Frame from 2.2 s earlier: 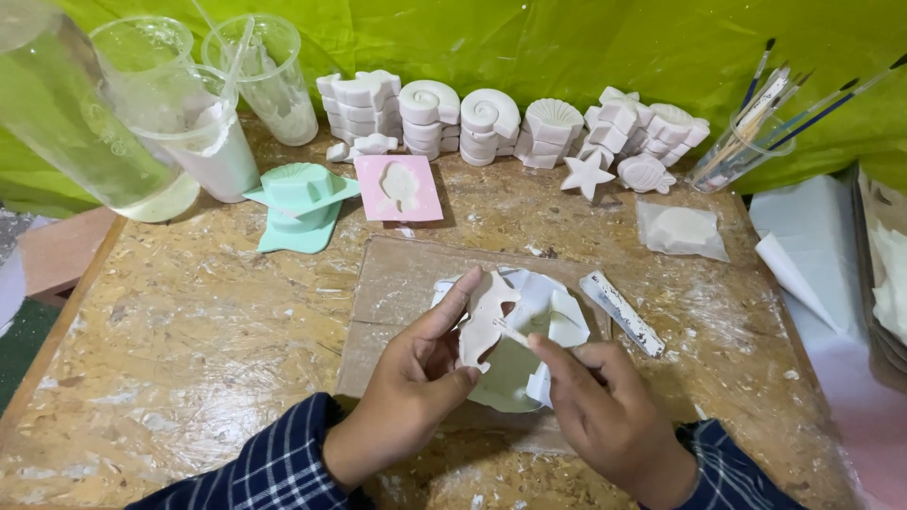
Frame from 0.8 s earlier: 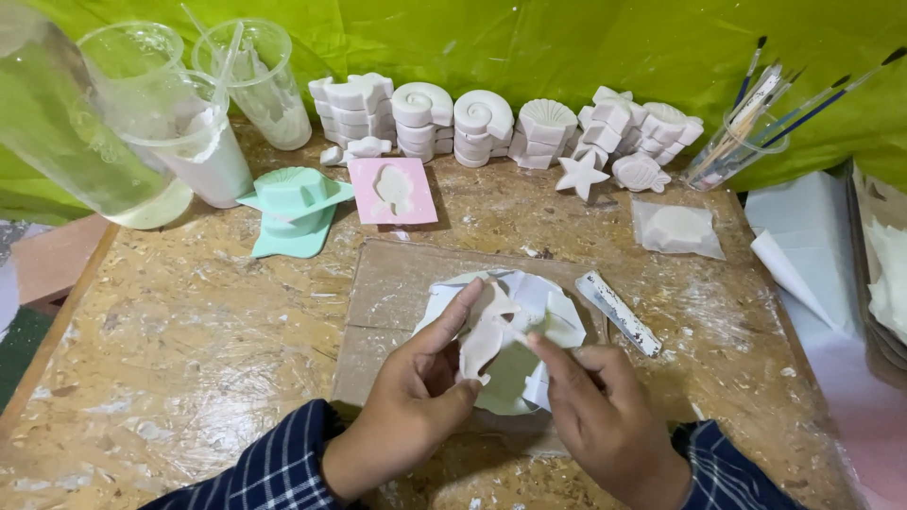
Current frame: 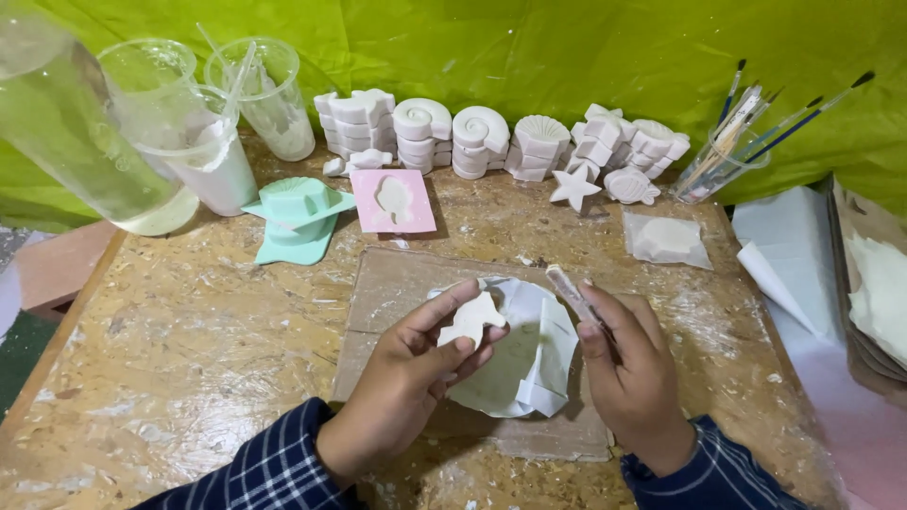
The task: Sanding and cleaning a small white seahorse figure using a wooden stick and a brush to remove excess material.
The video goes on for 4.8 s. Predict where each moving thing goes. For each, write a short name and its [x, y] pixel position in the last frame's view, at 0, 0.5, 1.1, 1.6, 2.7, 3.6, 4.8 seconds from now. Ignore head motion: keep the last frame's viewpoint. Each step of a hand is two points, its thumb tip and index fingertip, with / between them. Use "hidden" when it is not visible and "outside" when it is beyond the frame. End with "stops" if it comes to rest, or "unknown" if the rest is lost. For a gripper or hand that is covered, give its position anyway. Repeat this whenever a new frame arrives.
white plaster seahorse figure: [472, 320] [477, 339] [463, 340] [468, 332] [464, 330] [471, 337] [477, 337]
flat wooden stick: [578, 305] [520, 340] [514, 344] [514, 346] [583, 356] [509, 361] [516, 360]
left hand: [470, 345]/[473, 284] [485, 361]/[491, 294] [472, 364]/[464, 300] [474, 359]/[466, 294] [465, 353]/[461, 292] [479, 360]/[472, 299] [485, 388]/[475, 288]
right hand: [587, 331]/[589, 287] [560, 356]/[538, 331] [556, 356]/[539, 336] [555, 357]/[536, 335] [664, 350]/[579, 352] [522, 393]/[521, 364] [530, 390]/[532, 367]

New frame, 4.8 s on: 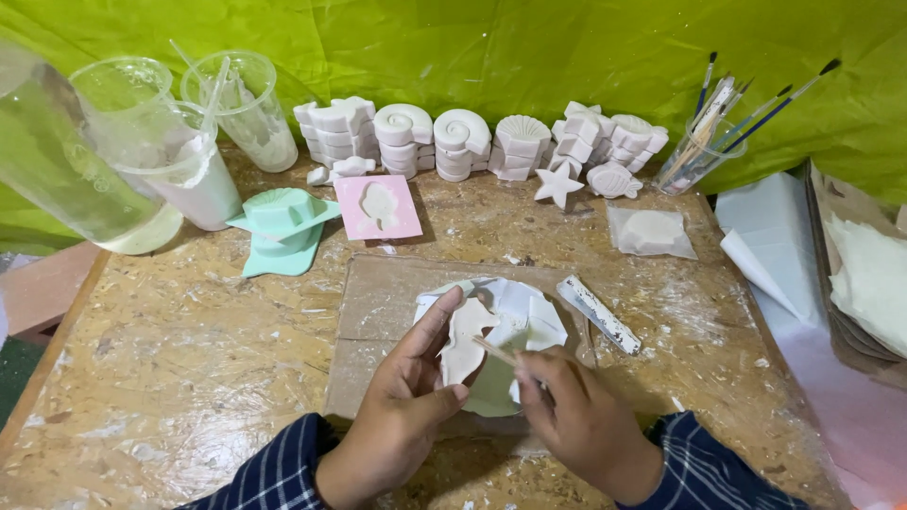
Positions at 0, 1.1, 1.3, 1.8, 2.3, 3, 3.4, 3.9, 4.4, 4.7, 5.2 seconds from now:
white plaster seahorse figure: [465, 340] [470, 341] [472, 342] [478, 350] [482, 354] [479, 350] [485, 376] [481, 374] [483, 379] [488, 387] [488, 398]
flat wooden stick: [507, 360] [509, 364] [493, 383] [508, 374] [518, 345] [539, 346] [527, 376] [524, 391] [529, 378] [524, 399] [532, 371]
left hand: [475, 390]/[461, 290] [463, 399]/[467, 295] [464, 401]/[471, 301] [465, 405]/[483, 312] [482, 402]/[482, 308] [474, 384]/[474, 304] [477, 388]/[501, 341] [475, 386]/[496, 337] [480, 390]/[491, 327] [485, 398]/[492, 368] [483, 404]/[499, 371]
right hand: [522, 389]/[524, 366] [518, 398]/[521, 371] [514, 406]/[515, 376] [521, 398]/[523, 371] [535, 375]/[539, 351] [548, 372]/[545, 345] [545, 389]/[543, 374] [545, 407]/[545, 387] [549, 398]/[549, 380] [540, 410]/[542, 390] [553, 388]/[549, 369]

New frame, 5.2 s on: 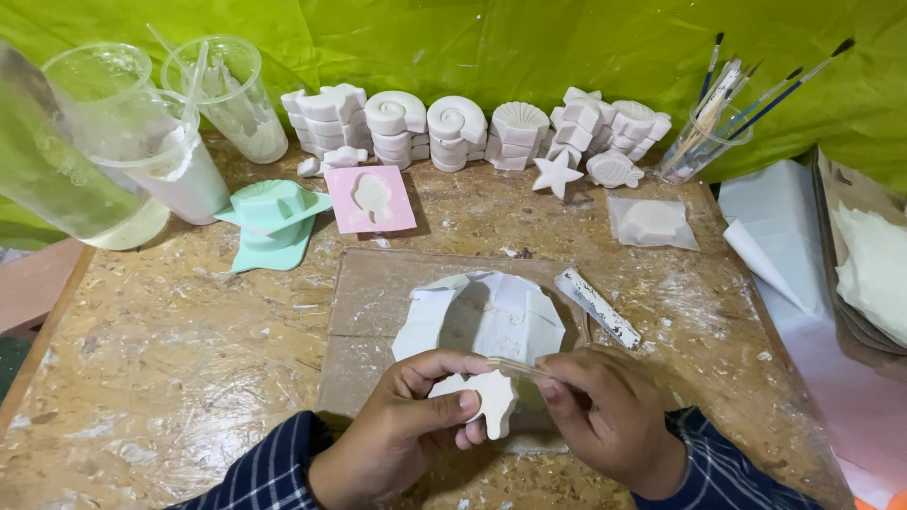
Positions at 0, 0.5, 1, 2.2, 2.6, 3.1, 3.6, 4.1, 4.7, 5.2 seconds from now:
white plaster seahorse figure: [482, 397] [482, 396] [470, 388] [467, 388] [460, 377] [470, 390] [475, 375] [482, 380] [481, 379] [475, 390]
flat wooden stick: [527, 368] [521, 369] [534, 386] [512, 385] [521, 371] [510, 391] [516, 371] [515, 362] [518, 364] [519, 380]
left hand: [476, 403]/[493, 369] [485, 402]/[490, 361] [479, 383]/[474, 364] [480, 404]/[459, 329] [474, 398]/[446, 325] [487, 418]/[467, 330] [489, 404]/[455, 327] [484, 407]/[475, 328] [478, 397]/[489, 314] [471, 398]/[495, 318]
right hand: [549, 386]/[545, 366] [551, 388]/[547, 368] [549, 383]/[546, 370] [529, 389]/[525, 381] [540, 373]/[532, 363] [532, 379]/[523, 375] [535, 371]/[528, 357] [532, 378]/[530, 354] [530, 386]/[532, 363] [537, 395]/[532, 377]

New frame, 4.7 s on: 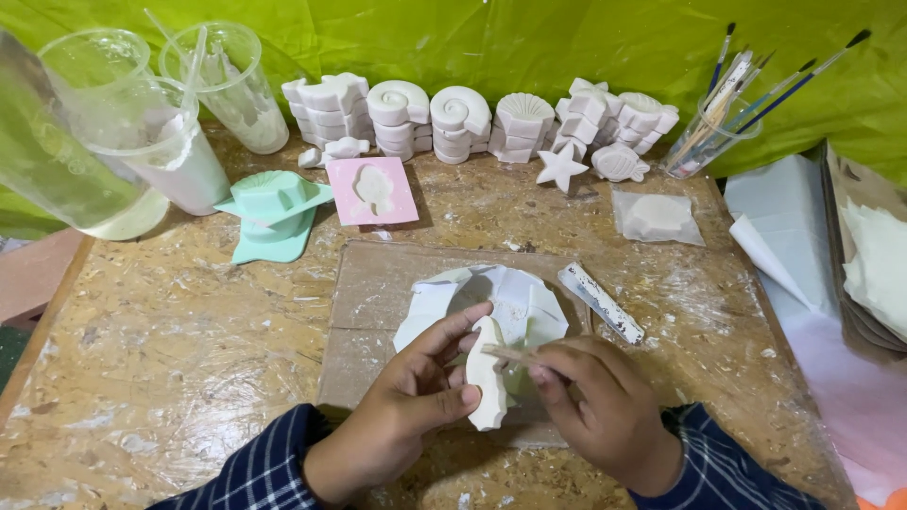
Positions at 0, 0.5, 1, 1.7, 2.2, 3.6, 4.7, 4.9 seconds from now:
white plaster seahorse figure: [485, 373] [479, 384] [477, 374] [530, 419] [476, 351] [490, 351] [475, 355] [473, 355]
flat wooden stick: [522, 358] [523, 374] [546, 303] [536, 285] stops
long blue paintbrush: [775, 101] [775, 101] [775, 101] [775, 101] [762, 89] [656, 415] [690, 410] [676, 451]
left hand: [482, 391]/[493, 308] [474, 392]/[499, 312] [471, 386]/[493, 305] [530, 479]/[565, 422] [483, 382]/[472, 320] [490, 409]/[481, 324] [463, 354]/[477, 311] [462, 354]/[481, 304]
right hand: [534, 380]/[536, 357] [541, 389]/[536, 371] [561, 326]/[557, 309] [695, 158]/[698, 125] [785, 52]/[775, 65] [516, 409]/[499, 403] [550, 371]/[517, 355] [535, 402]/[506, 382]

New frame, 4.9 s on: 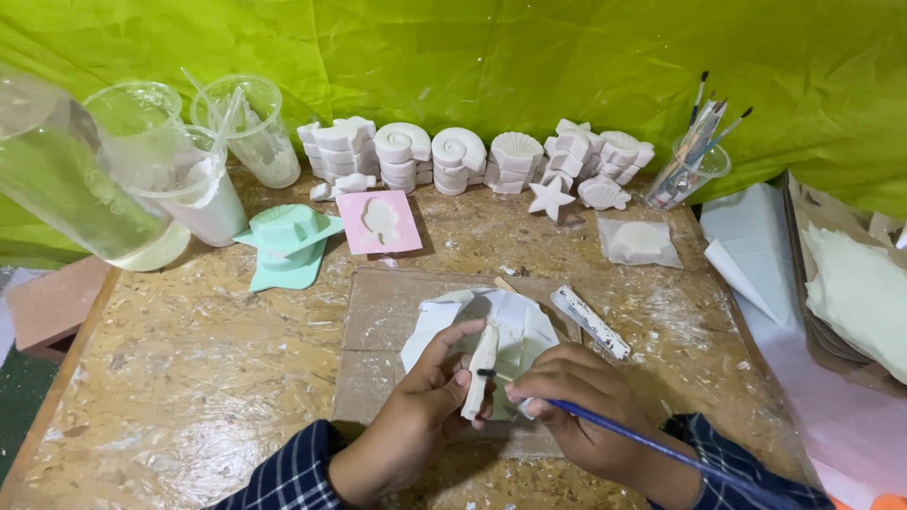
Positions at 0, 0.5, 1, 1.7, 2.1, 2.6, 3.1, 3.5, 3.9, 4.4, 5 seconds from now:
long blue paintbrush: [655, 446] [658, 447] [643, 450] [663, 444] [654, 454] [637, 470] [631, 464] [624, 458] [580, 482] [602, 475] [615, 457]
left hand: [471, 370]/[485, 325] [471, 369]/[484, 324] [474, 370]/[487, 324] [471, 368]/[487, 323] [473, 370]/[488, 325] [472, 374]/[472, 307] [471, 370]/[466, 313] [473, 371]/[454, 341] [474, 371]/[456, 352] [469, 364]/[452, 356] [468, 365]/[466, 369]
right hand: [537, 409]/[511, 393] [535, 411]/[512, 395] [536, 409]/[507, 387] [543, 412]/[519, 399] [533, 427]/[507, 412] [525, 440]/[508, 425] [534, 434]/[512, 415] [548, 428]/[522, 412] [518, 455]/[501, 444] [537, 457]/[512, 443] [546, 429]/[519, 407]

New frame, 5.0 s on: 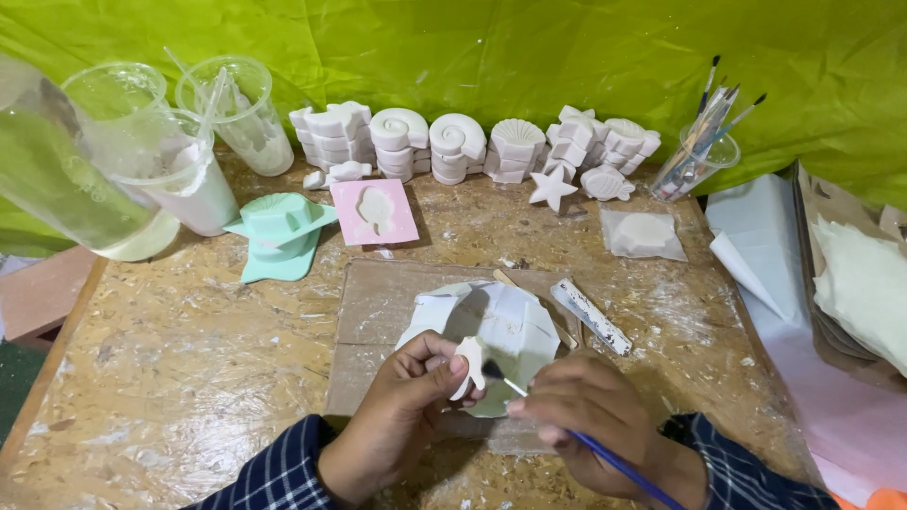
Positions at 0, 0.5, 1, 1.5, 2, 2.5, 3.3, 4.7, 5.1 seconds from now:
white plaster seahorse figure: [469, 367] [471, 371] [469, 381] [471, 383] [469, 378] [466, 373] [464, 375] [455, 364] [449, 360]
long blue paintbrush: [616, 462] [643, 444] [575, 471] [577, 476] [580, 478] [585, 475] [598, 472] [614, 441] [597, 469]
left hand: [464, 362]/[462, 366] [470, 374]/[490, 334] [473, 374]/[488, 341] [468, 376]/[489, 342] [464, 380]/[484, 336] [462, 371]/[479, 328] [461, 370]/[478, 330] [452, 361]/[455, 306] [446, 353]/[446, 312]
right hand: [545, 432]/[516, 407] [555, 410]/[534, 392] [509, 421]/[502, 405] [502, 435]/[494, 408] [500, 449]/[488, 430] [494, 439]/[474, 421] [492, 442]/[471, 427] [500, 442]/[478, 437] [514, 440]/[487, 418]

